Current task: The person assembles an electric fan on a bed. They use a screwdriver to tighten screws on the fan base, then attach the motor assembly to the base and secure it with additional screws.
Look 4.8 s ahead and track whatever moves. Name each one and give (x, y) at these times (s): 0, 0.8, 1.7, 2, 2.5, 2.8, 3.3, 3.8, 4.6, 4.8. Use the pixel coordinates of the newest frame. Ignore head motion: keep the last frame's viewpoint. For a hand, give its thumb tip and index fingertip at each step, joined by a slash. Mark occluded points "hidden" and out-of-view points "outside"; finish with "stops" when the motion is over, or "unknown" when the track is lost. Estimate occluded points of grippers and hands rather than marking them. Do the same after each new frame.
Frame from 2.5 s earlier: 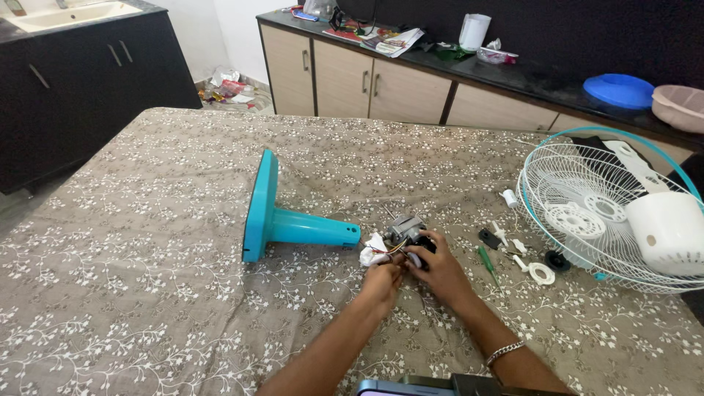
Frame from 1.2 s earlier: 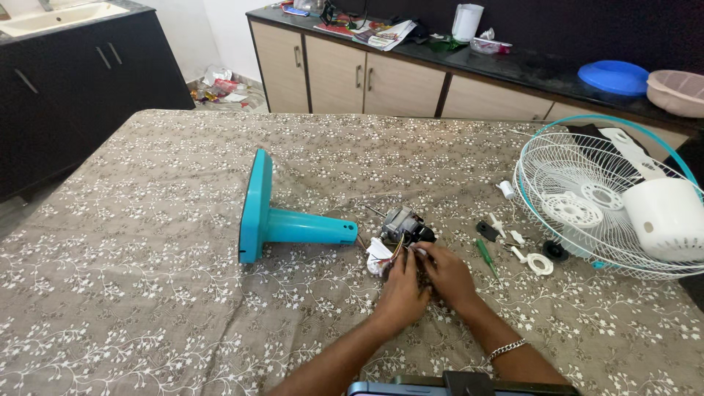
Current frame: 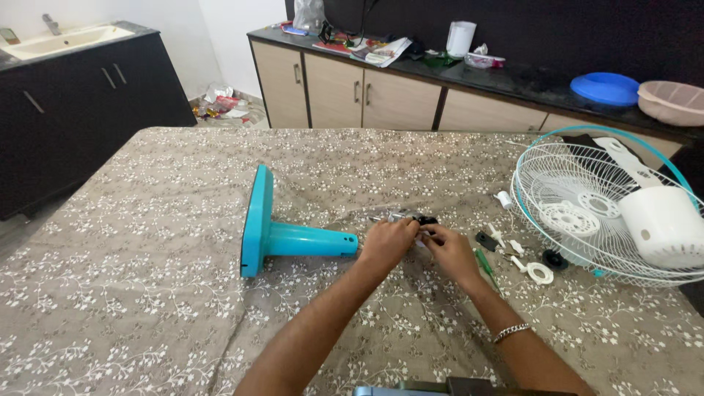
left hand: (411, 235)/(408, 232) (408, 243)/(403, 236) (413, 250)/(422, 208) (410, 246)/(412, 210) (408, 248)/(408, 233) (405, 248)/(405, 234) (406, 247)/(411, 230) (410, 251)/(426, 227) stops
right hand: (421, 237)/(422, 226) (425, 229)/(420, 218) (430, 235)/(425, 230) (426, 240)/(424, 230) (425, 240)/(427, 232) (424, 240)/(427, 231) (426, 239)/(426, 230) (426, 240)/(426, 233) (499, 268)/(498, 261) (500, 271)/(499, 266)

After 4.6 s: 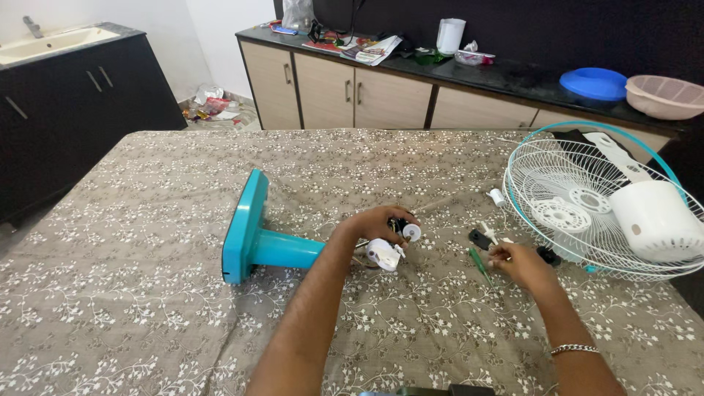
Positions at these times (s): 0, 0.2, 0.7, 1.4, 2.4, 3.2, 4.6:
small metal screw: hidden hidden hidden hidden hidden (494, 228) (412, 243)
right hand: (490, 265)/(490, 257) (491, 267)/(491, 262) (480, 267)/(477, 260) (509, 262)/(501, 257) (496, 260)/(491, 256) (500, 231)/(495, 227) (420, 246)/(416, 245)

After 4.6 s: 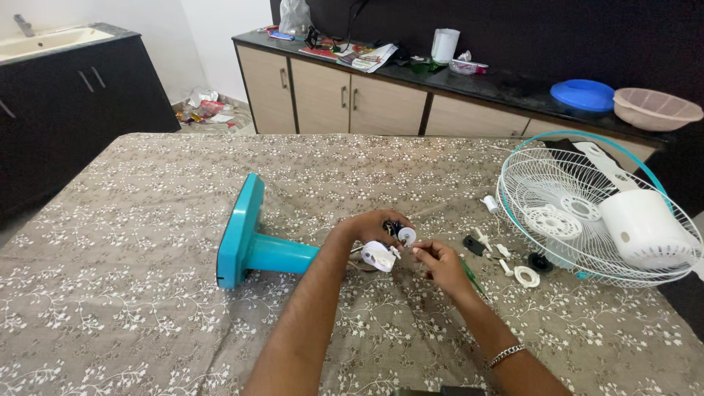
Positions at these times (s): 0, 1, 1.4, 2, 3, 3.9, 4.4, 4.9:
right hand: (417, 250)/(413, 250) (483, 269)/(484, 266) (488, 260)/(483, 253) (422, 249)/(418, 243) (411, 246)/(410, 247) (407, 248)/(410, 240) stops

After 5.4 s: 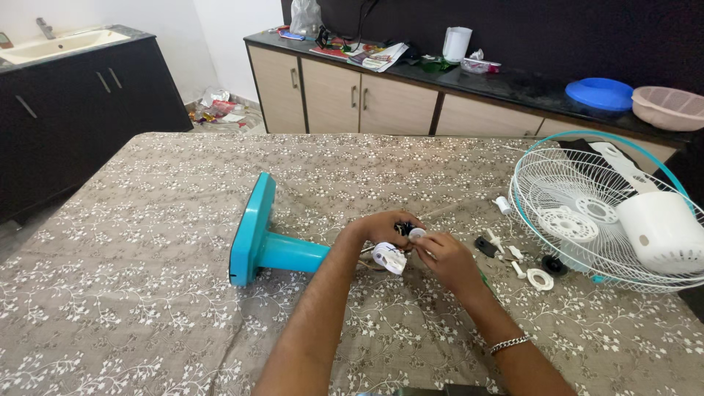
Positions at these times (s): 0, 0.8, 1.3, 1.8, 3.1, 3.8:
green screwdriver: (484, 278) (484, 278) (484, 278) (484, 278) (444, 243) (441, 244)
right hand: (419, 251)/(417, 241) (417, 251)/(419, 238) (418, 250)/(418, 241) (413, 248)/(424, 240) (440, 243)/(445, 237) (436, 247)/(440, 239)

